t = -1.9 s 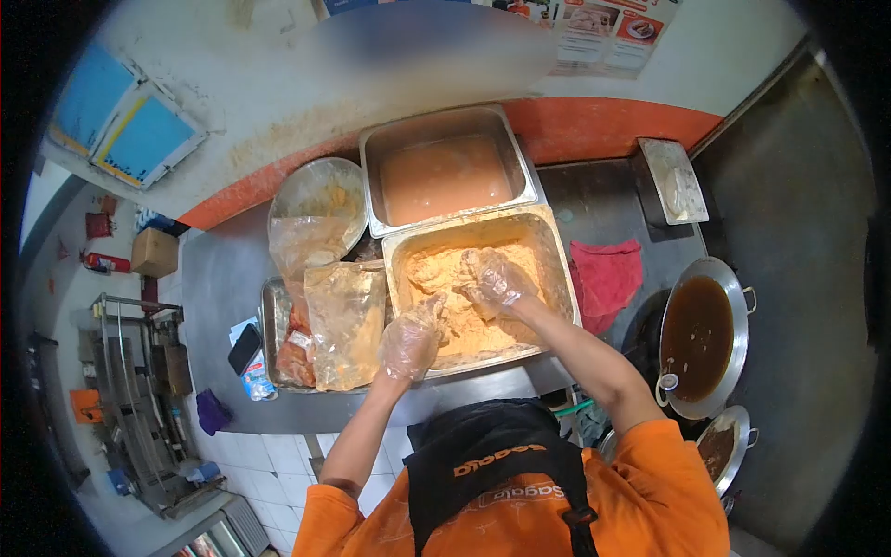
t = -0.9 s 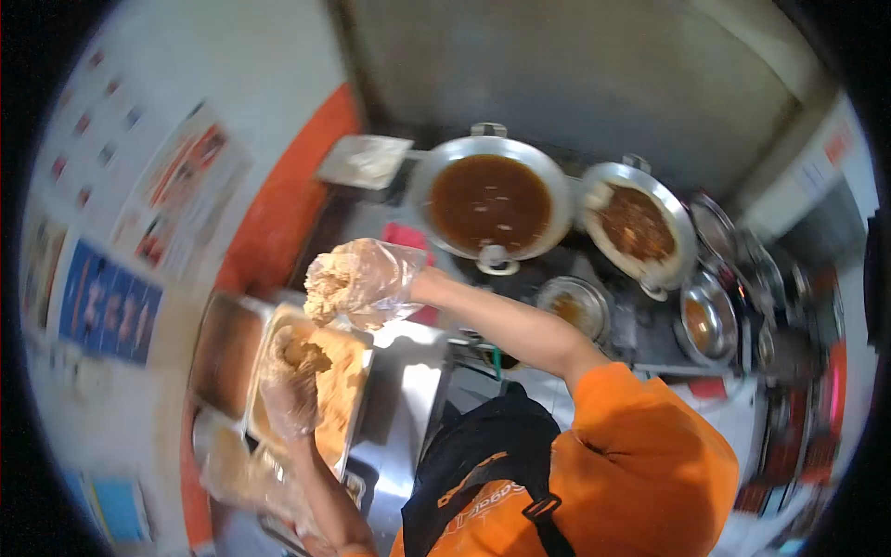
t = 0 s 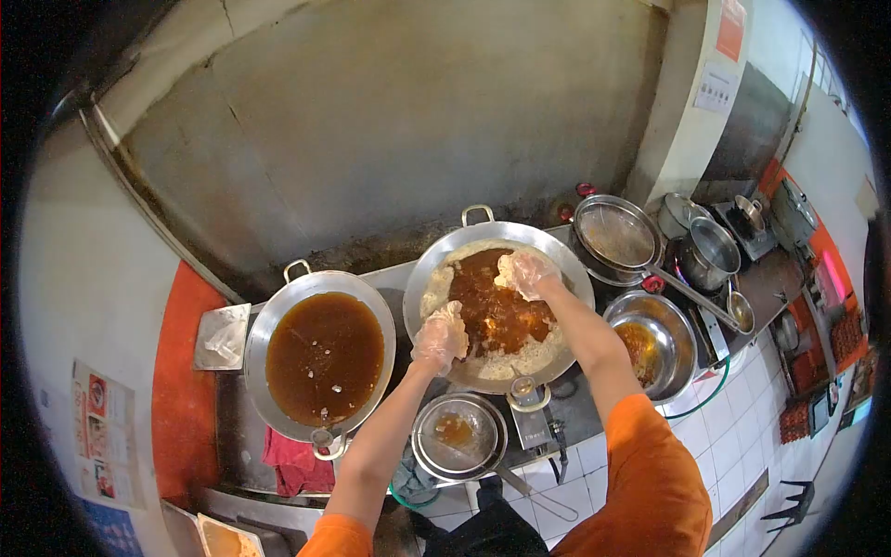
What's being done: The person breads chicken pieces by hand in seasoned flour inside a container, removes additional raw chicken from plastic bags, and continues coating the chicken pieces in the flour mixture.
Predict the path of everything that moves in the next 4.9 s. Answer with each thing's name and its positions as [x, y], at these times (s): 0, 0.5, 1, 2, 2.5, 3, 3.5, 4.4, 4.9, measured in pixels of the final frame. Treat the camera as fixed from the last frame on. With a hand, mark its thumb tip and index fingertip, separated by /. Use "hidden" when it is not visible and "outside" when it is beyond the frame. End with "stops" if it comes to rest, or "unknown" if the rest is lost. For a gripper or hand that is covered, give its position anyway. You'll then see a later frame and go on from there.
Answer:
breaded chicken piece: hidden hidden hidden outside outside outside [237, 451] [460, 279] hidden
breaded chicken piece: hidden hidden hidden outside outside [194, 531] [454, 352] hidden hidden
left hand: [462, 324]/[458, 312] [311, 489]/[288, 467] outside outside outside outside/[196, 550] [225, 439]/[220, 408] [455, 274]/[445, 265] [285, 517]/[255, 495]
right hand: [515, 270]/[514, 260] [391, 298]/[391, 288] [259, 552]/[259, 547] outside outside/[216, 555] [189, 531]/[182, 520] [452, 358]/[457, 343] [634, 383]/[632, 366] [510, 389]/[505, 372]

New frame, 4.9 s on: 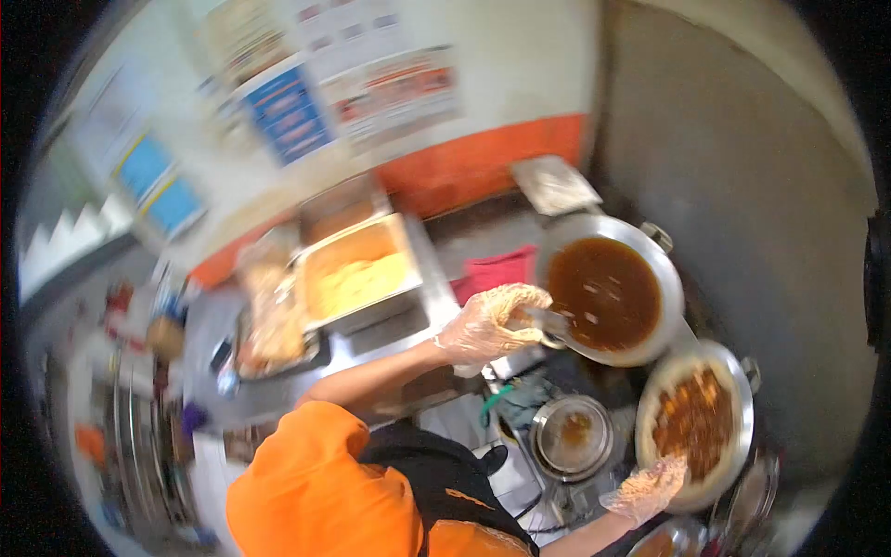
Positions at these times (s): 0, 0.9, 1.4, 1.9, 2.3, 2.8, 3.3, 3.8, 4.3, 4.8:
left hand: [536, 338]/[543, 302] [228, 311]/[226, 298] [303, 302]/[314, 289] [280, 243]/[282, 215] [296, 273]/[306, 255] [264, 279]/[284, 265] [187, 97]/[191, 96] [202, 91]/[204, 93] [215, 108]/[217, 110] [227, 109]/[226, 109]
right hand: [669, 469]/[678, 460] [288, 273]/[291, 281] [338, 260]/[335, 270] [295, 243]/[297, 241] [303, 255]/[305, 250] [367, 237]/[353, 239] [384, 235]/[371, 238] [383, 229]/[373, 229] [381, 232]/[373, 234] [374, 230]/[370, 229]

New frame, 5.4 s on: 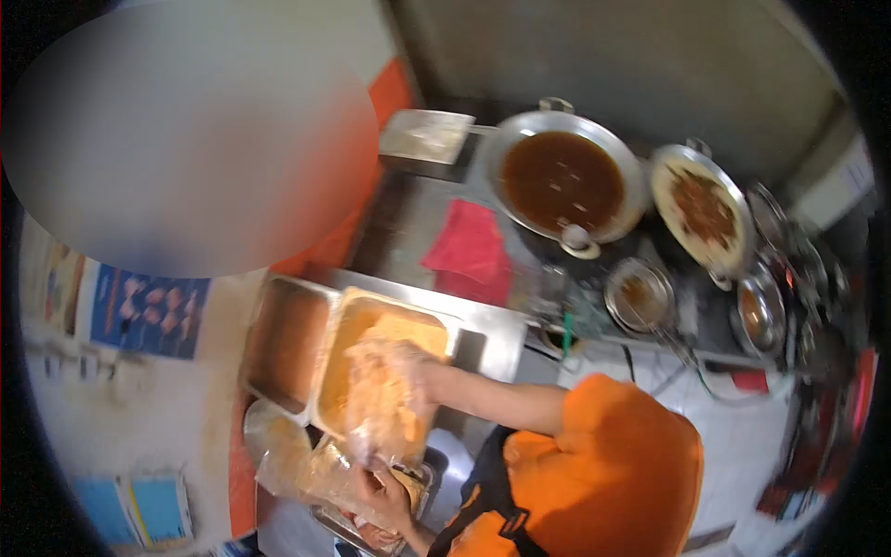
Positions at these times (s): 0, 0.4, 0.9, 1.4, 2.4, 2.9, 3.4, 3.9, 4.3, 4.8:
open plastic bag of raw chicken: [296, 488] [296, 488] [296, 488] [296, 488] [296, 488] [296, 488] [296, 488] [296, 488] [299, 499] [270, 533]
left hand: [378, 460]/[371, 452] [385, 456]/[379, 452] [346, 427]/[361, 395] [356, 405]/[364, 383] [335, 398]/[336, 376] [388, 483]/[384, 472] outside [313, 515]/[308, 518] [295, 494]/[299, 493] [276, 543]/[267, 538]
right hand: [358, 347]/[359, 362] [345, 382]/[333, 396] [389, 400]/[374, 375] [394, 420]/[392, 409] [503, 311]/[498, 314] [531, 313]/[534, 328] [544, 291]/[545, 305] [578, 289]/[583, 293] [371, 445]/[358, 432] [386, 495]/[381, 489]

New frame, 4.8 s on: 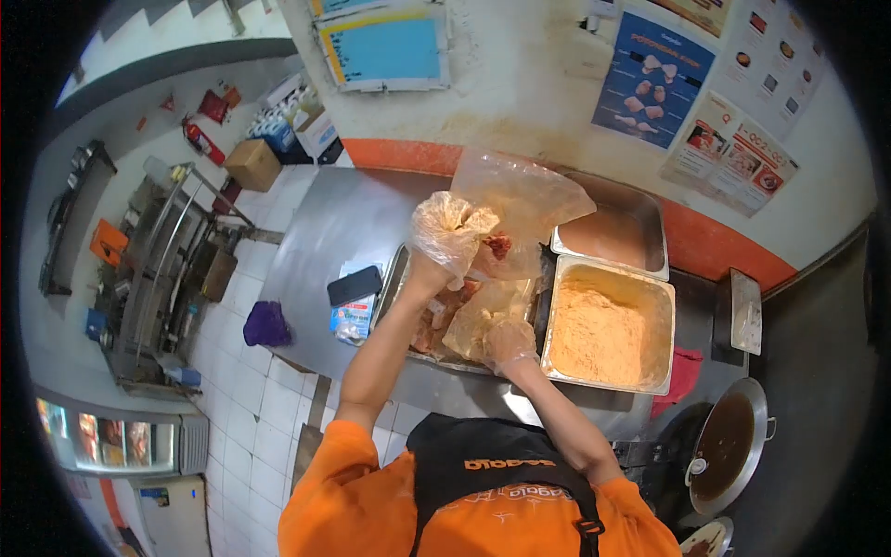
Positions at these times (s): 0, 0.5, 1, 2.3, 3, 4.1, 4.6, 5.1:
open plastic bag of raw chicken: [494, 230] [539, 242] [563, 247] [562, 303] [585, 307] [584, 311] [592, 316] [599, 313]
handful of raw chicken pieces: hidden hidden hidden hidden [630, 304] [612, 341] [602, 332] [632, 330]
left hand: [470, 232]/[475, 219] [519, 234]/[522, 222] [513, 294]/[506, 262] [526, 294]/[516, 275] [531, 331]/[519, 281] [542, 291]/[544, 277] [571, 297]/[564, 275] [540, 262]/[556, 256]
right hand: [493, 343]/[497, 337] [524, 299]/[535, 280] [549, 268]/[552, 252] [564, 314]/[564, 301] [639, 327]/[650, 308] [596, 319]/[593, 290] [580, 323]/[585, 290] [633, 337]/[638, 303]

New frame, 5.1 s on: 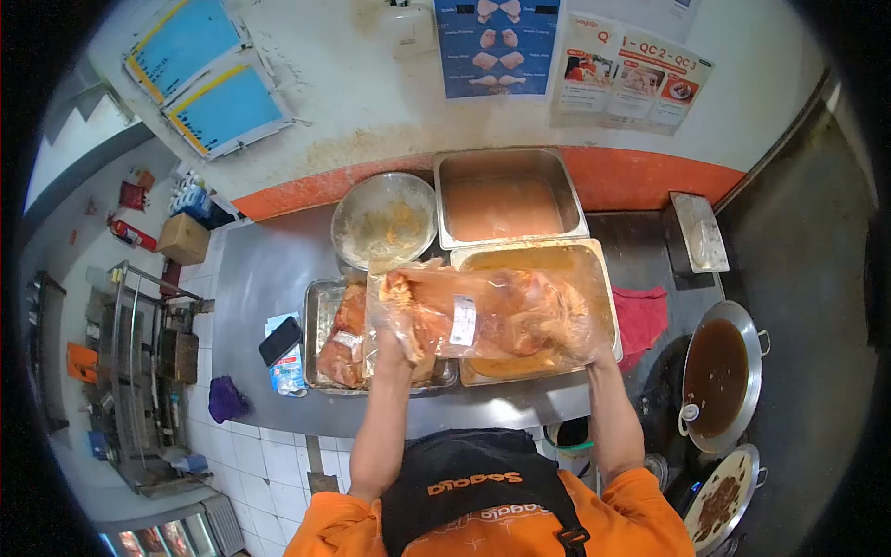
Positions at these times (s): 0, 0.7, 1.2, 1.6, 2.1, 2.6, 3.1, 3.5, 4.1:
open plastic bag of raw chicken: [487, 313] [476, 308] [496, 330] [563, 316] [604, 301] [448, 313] [316, 399] stops
clear plastic bag of flour: [393, 323] [393, 323] [393, 323] [393, 323] [386, 340] [318, 336] [362, 324] [371, 323] [371, 323]
left hand: [400, 281]/[421, 266] [384, 306]/[394, 296] [410, 355]/[393, 323] [382, 328]/[360, 319] [356, 349]/[350, 339] [293, 361]/[282, 347] [348, 317]/[342, 299] [360, 294]/[354, 290] [353, 288]/[352, 293]
right hand: [534, 329]/[536, 285] [565, 310]/[576, 268] [525, 299]/[539, 264] [580, 284]/[589, 257] [616, 282]/[623, 262] [476, 279]/[489, 244] [407, 307]/[425, 266] [430, 383]/[433, 376] [422, 385]/[427, 382]

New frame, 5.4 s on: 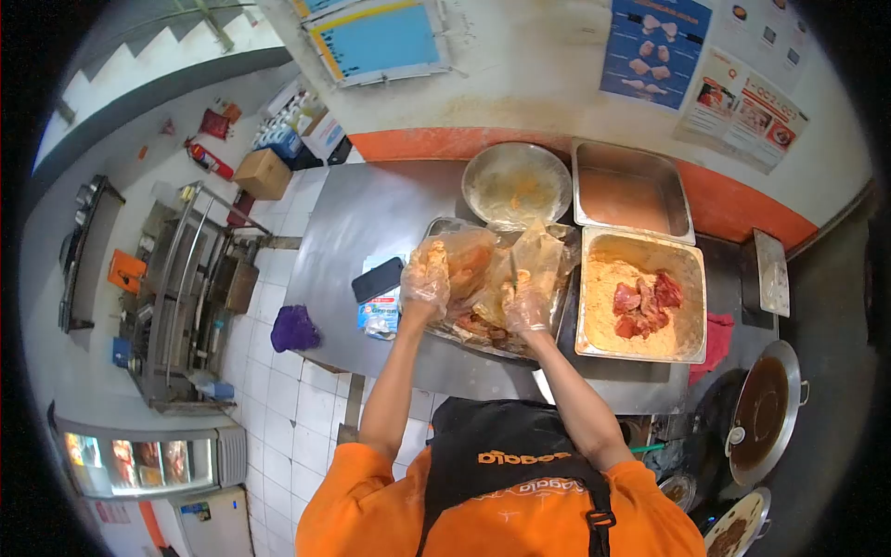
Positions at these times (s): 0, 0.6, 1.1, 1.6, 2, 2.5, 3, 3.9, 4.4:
sealed plastic bag of raw chicken: [462, 267] [473, 265] [490, 292] [496, 300] [490, 298] [483, 293] [488, 285] [460, 280] [452, 272]
small green-handled knife: [510, 278] [491, 290] [484, 259] [494, 250] hidden hidden hidden [505, 267] [490, 251]
left hand: [447, 264]/[438, 250] [473, 273]/[467, 265] [483, 296]/[475, 294] [491, 304]/[488, 293] [479, 295]/[466, 281] [450, 282]/[445, 282] [465, 285]/[461, 276] [410, 266]/[428, 254] [441, 254]/[442, 248]
right hand: [508, 291]/[518, 287] [497, 303]/[491, 323] [508, 273]/[508, 291] [509, 266]/[517, 283] [512, 262]/[516, 281] [464, 280]/[469, 298] [512, 276]/[512, 297] [514, 276]/[512, 253] [453, 291]/[458, 280]

